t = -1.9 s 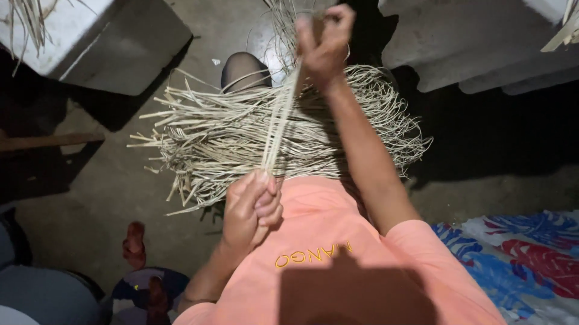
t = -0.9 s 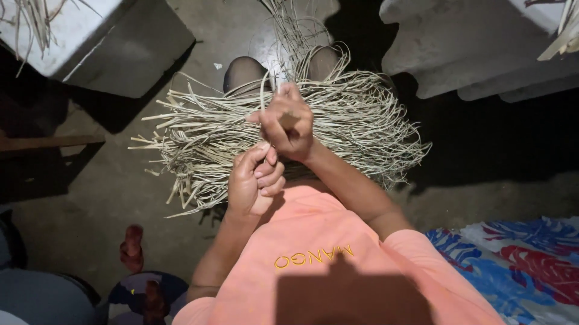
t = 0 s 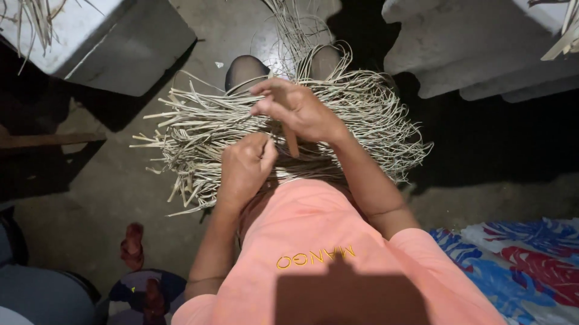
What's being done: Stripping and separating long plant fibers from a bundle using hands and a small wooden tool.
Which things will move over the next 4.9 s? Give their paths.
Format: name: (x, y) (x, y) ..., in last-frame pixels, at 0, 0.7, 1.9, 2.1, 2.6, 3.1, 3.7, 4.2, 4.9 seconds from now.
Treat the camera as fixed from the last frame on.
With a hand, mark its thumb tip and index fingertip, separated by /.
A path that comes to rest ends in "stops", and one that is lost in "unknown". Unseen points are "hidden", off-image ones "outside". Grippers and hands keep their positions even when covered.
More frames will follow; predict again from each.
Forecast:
flat wooden stick tool: (289, 128) (307, 50) (357, 60) (385, 49) (353, 169) (370, 192) (345, 162) (310, 145) (285, 100)
small bunch of long pale fiber strips: (274, 122) (281, 127) (266, 129) (253, 119) (286, 137) (280, 131) (290, 118) (292, 132) (281, 117)
left hand: (270, 141)/(266, 151) (266, 179)/(262, 195) (241, 170)/(247, 185) (238, 158)/(240, 173) (271, 169)/(261, 179) (263, 176)/(266, 185) (268, 150)/(267, 152) (291, 150)/(281, 161) (280, 136)/(272, 156)
right hand: (259, 110)/(253, 116) (290, 32)/(288, 25) (352, 29)/(360, 40) (366, 30)/(359, 44) (337, 153)/(337, 147) (371, 202)/(332, 196) (365, 171)/(321, 162) (304, 115)/(285, 113) (263, 76)/(287, 95)

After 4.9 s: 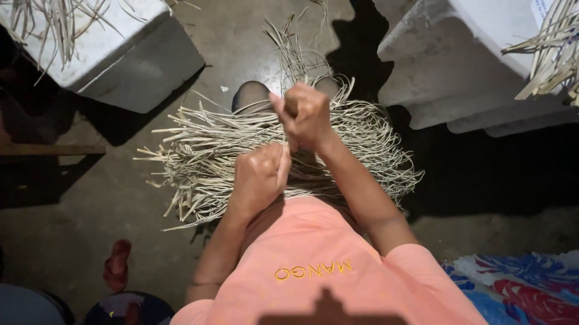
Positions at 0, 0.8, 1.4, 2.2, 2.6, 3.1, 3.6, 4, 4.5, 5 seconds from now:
flat wooden stick tool: (292, 119) (401, 45) (321, 130) (352, 61) (281, 138) (265, 120) (313, 73) (319, 69) (282, 141) (297, 90)
small bunch of long pale fiber strips: (289, 134) (251, 124) (260, 98) (273, 113) (268, 118) (266, 121) (248, 129) (261, 130) (261, 122) (228, 132)
left hand: (288, 150)/(278, 168) (215, 155)/(214, 168) (251, 115)/(257, 123) (248, 148)/(245, 165) (270, 145)/(258, 157) (262, 142)/(260, 159) (205, 173)/(208, 183) (222, 162)/(224, 169) (255, 137)/(262, 145) (214, 167)/(225, 170)
right hand: (274, 97)/(294, 115) (381, 18)/(400, 47) (317, 105)/(297, 104) (334, 37)/(335, 45) (255, 121)/(244, 105) (241, 105)/(264, 122) (297, 39)/(307, 65) (299, 49)/(309, 63) (258, 123)/(261, 127) (291, 55)/(305, 61)

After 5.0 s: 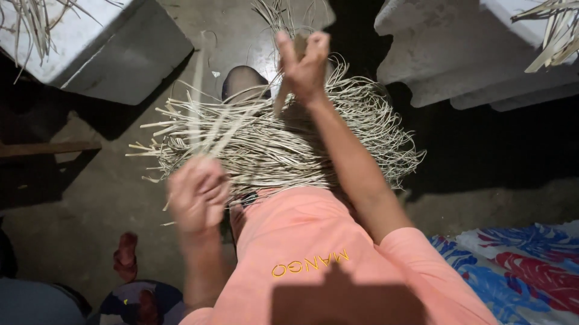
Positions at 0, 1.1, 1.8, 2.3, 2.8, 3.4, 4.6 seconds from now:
flat wooden stick tool: (289, 77) (261, 129) (278, 59) (303, 68) (336, 61) (321, 111) (344, 51)
small bunch of long pale fiber strips: (215, 128) (243, 107) (239, 130) (126, 110) (241, 121) (289, 84) (254, 109)
left hand: (203, 166)/(215, 170) (248, 133)/(240, 149) (231, 188)/(231, 196) (154, 154)/(160, 151) (194, 163)/(203, 162) (282, 89)/(290, 108) (195, 182)/(203, 185)
right hand: (280, 39)/(296, 44) (236, 111)/(254, 123) (262, 21)/(266, 53) (289, 29)/(295, 61) (321, 26)/(332, 46) (302, 95)/(289, 94) outside

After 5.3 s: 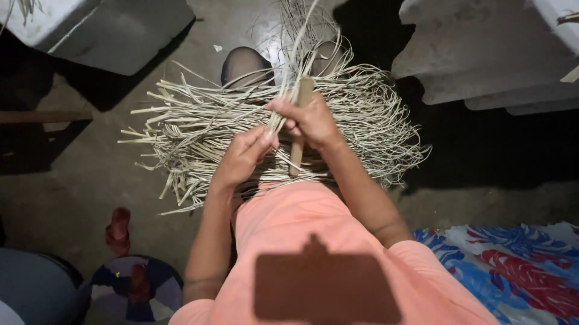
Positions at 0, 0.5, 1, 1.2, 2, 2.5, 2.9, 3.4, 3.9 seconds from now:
flat wooden stick tool: (300, 126) (323, 102) (302, 127) (304, 122) (326, 126) (317, 124) (450, 90) (339, 132) (348, 128)
small bunch of long pale fiber strips: (282, 104) (270, 128) (284, 100) (286, 106) (290, 102) (298, 112) (303, 103) (306, 96) (338, 116)
left hand: (270, 132)/(274, 148) (238, 181)/(236, 189) (279, 116)/(277, 133) (280, 117)/(279, 140) (276, 124)/(277, 142) (287, 136)/(282, 147) (252, 131)/(253, 141) (289, 119)/(290, 133) (330, 136)/(322, 146)
right hand: (273, 101)/(282, 111) (298, 70)/(299, 77) (270, 99)/(274, 114) (281, 95)/(293, 108) (320, 98)/(313, 117) (283, 95)/(280, 100) (457, 16)/(487, 47) (333, 96)/(321, 108) (341, 86)/(339, 113)

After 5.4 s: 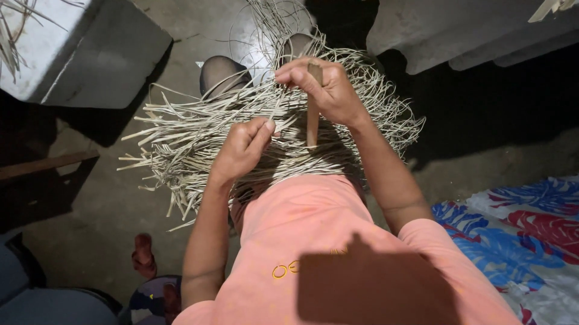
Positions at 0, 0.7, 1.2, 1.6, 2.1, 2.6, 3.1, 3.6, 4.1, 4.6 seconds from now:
flat wooden stick tool: (313, 105) (298, 104) (355, 59) (302, 113) (303, 100) (326, 115) (311, 108) (345, 68) (287, 114) (363, 58)
small bunch of long pale fiber strips: (280, 101) (288, 117) (302, 125) (274, 127) (289, 128) (273, 109) (282, 120) (264, 126) (263, 128) (287, 122)
left hand: (270, 125)/(271, 146) (286, 136)/(282, 148) (263, 183)/(256, 200) (268, 147)/(264, 162) (280, 162)/(277, 173) (260, 136)/(260, 148) (273, 153)/(277, 164) (238, 145)/(244, 153) (256, 141)/(260, 149) (250, 165)/(257, 174)
right hand: (293, 74)/(278, 81) (275, 72)/(287, 89) (346, 11)/(359, 39) (269, 113)/(271, 120) (277, 58)/(288, 74) (303, 76)/(309, 92) (281, 68)/(299, 88) (334, 43)/(327, 47) (271, 83)/(285, 110) (372, 7)/(355, 28)

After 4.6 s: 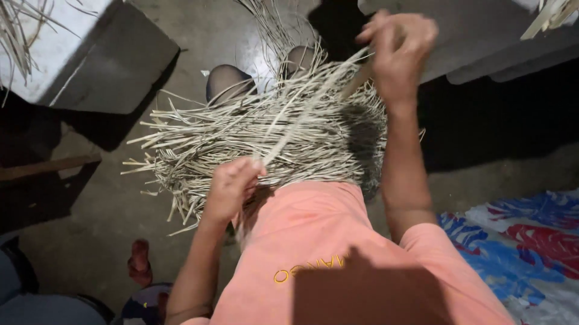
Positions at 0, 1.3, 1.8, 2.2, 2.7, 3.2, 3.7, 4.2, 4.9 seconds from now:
flat wooden stick tool: (371, 65) (359, 94) (305, 146) (369, 91) (296, 143) (366, 82) (294, 131) (302, 127) (292, 128)
small bunch of long pale fiber strips: (294, 125) (247, 153) (236, 153) (246, 147) (219, 143) (263, 122) (258, 129) (267, 122) (278, 129)
left hand: (256, 166)/(262, 175) (253, 154)/(253, 138) (273, 150)/(271, 131) (221, 158)/(228, 141) (260, 133)/(257, 119) (228, 150)/(218, 159) (253, 137)/(248, 152) (259, 133)/(257, 149) (278, 135)/(270, 148)
right hand: (382, 15)/(364, 36) (332, 50)/(345, 75) (265, 116)/(280, 120) (358, 49)/(357, 61) (250, 111)/(271, 129) (351, 32)/(361, 47) (287, 90)/(267, 99) (304, 92)/(284, 90) (270, 92)/(291, 121)

